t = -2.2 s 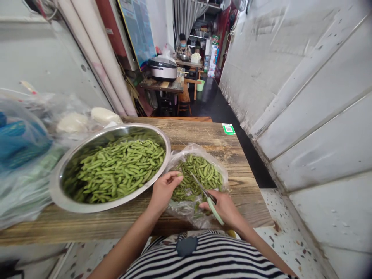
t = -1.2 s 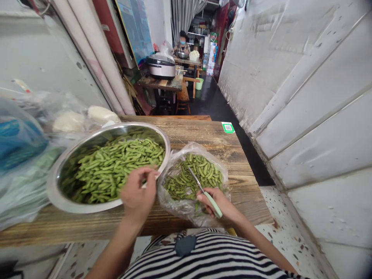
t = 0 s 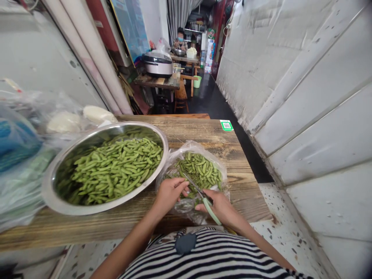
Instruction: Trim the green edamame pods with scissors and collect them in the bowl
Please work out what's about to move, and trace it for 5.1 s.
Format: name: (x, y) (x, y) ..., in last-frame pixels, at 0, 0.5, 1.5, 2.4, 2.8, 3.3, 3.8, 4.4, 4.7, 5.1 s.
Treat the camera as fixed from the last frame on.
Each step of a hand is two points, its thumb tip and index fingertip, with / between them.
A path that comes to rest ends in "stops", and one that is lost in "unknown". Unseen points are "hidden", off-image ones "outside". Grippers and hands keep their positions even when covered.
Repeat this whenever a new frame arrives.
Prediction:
scissors with pale green handles: (203, 198) (201, 197) (203, 198) (207, 192) (207, 194) (205, 195) (202, 197) (204, 197) (208, 193) (210, 192)
green edamame pod: (186, 184) (186, 188) (181, 178) hidden hidden hidden hidden hidden hidden hidden
green edamame pod: hidden hidden hidden hidden hidden (184, 180) (184, 182) (182, 180) (161, 170) hidden
left hand: (190, 182)/(190, 185) (191, 185)/(190, 190) (184, 178)/(182, 176) (149, 166)/(145, 156) (182, 177)/(186, 178) (186, 180)/(188, 178) (186, 183)/(186, 182) (186, 180)/(183, 179) (165, 171)/(162, 167) (180, 175)/(187, 174)
right hand: (196, 207)/(198, 197) (196, 206)/(200, 193) (194, 208)/(194, 200) (197, 195)/(199, 197) (198, 198)/(200, 198) (196, 201)/(198, 201) (192, 202)/(197, 204) (196, 203)/(196, 202) (199, 198)/(201, 199) (202, 195)/(201, 196)

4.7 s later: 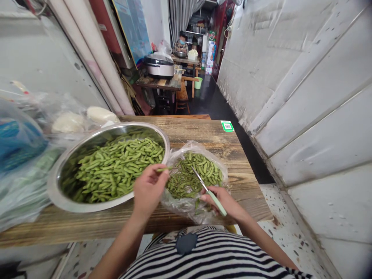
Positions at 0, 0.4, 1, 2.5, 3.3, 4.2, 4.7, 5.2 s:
left hand: (167, 170)/(165, 166) (182, 175)/(189, 173) (186, 177)/(188, 172) (189, 179)/(186, 178) (181, 177)/(187, 174) (191, 182)/(189, 178) (191, 180)/(188, 179) (187, 176)/(183, 178)
right hand: (201, 198)/(202, 199) (204, 195)/(203, 195) (201, 199)/(201, 199) (198, 207)/(200, 203) (201, 196)/(201, 197) (201, 199)/(200, 198) (198, 204)/(200, 203) (199, 200)/(198, 203)

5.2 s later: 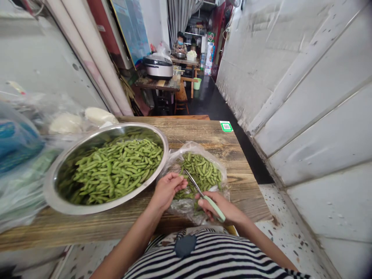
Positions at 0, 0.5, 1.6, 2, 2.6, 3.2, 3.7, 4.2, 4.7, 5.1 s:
scissors with pale green handles: (205, 197) (205, 195) (207, 194) (204, 195) (203, 195) (203, 196) (202, 195) (212, 191) (208, 193) (208, 194)
green edamame pod: (185, 180) (168, 172) hidden hidden hidden hidden hidden hidden hidden hidden
green edamame pod: hidden hidden (186, 174) (185, 179) (185, 181) (183, 176) (170, 171) hidden hidden hidden
left hand: (185, 176)/(182, 179) (167, 170)/(165, 170) (186, 178)/(187, 176) (187, 182)/(187, 180) (188, 184)/(187, 182) (184, 177)/(181, 176) (169, 170)/(167, 168) (190, 175)/(195, 167) (183, 172)/(186, 171) (180, 177)/(184, 175)
right hand: (198, 201)/(197, 204) (197, 200)/(200, 202) (198, 200)/(198, 199) (196, 201)/(196, 200) (194, 199)/(196, 202) (194, 202)/(193, 200) (193, 201)/(198, 202) (205, 194)/(207, 196) (200, 197)/(203, 200) (199, 199)/(202, 200)

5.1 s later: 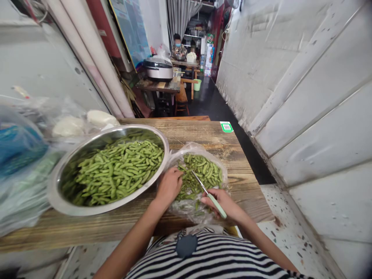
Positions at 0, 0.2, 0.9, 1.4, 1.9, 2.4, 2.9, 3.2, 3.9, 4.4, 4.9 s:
green edamame pod: hidden hidden (185, 173) (187, 173) (190, 177) (185, 175) (188, 177) (190, 179) hidden hidden hidden
left hand: (181, 177)/(185, 175) (186, 177)/(187, 176) (185, 172)/(186, 173) (190, 174)/(188, 174) (193, 178)/(191, 181) (189, 175)/(185, 174) (189, 176)/(185, 180) (192, 177)/(187, 181) (188, 171)/(186, 174) (194, 173)/(192, 176) (195, 178)/(193, 182)

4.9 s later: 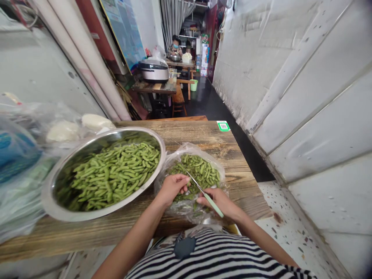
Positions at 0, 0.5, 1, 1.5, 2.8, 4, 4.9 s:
left hand: (192, 179)/(190, 182) (187, 174)/(185, 174) (184, 175)/(182, 176) unknown
right hand: (196, 201)/(201, 203) (198, 198)/(197, 199) (196, 196)/(198, 199) (201, 194)/(200, 196) (199, 197)/(199, 200) (192, 198)/(196, 201) (198, 195)/(202, 205)

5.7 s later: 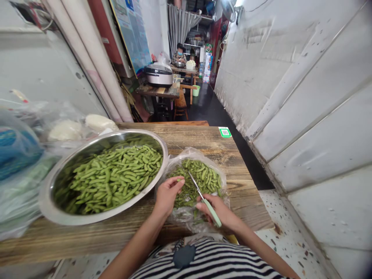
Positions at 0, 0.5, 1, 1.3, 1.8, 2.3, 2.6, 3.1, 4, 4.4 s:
left hand: (185, 180)/(184, 178) (187, 182)/(185, 178) (189, 185)/(188, 188) (156, 173)/(151, 164) (187, 186)/(190, 186) (187, 182)/(187, 182) (186, 180)/(185, 179) (187, 182)/(186, 182) (185, 179)/(183, 181) (184, 179)/(181, 184)
right hand: (195, 205)/(197, 203) (194, 209)/(196, 202) (193, 210)/(197, 209) (196, 203)/(199, 204) (202, 201)/(201, 204) (198, 207)/(203, 207) (196, 208)/(198, 208) (193, 203)/(194, 212) (198, 203)/(196, 207) (196, 204)/(195, 206)

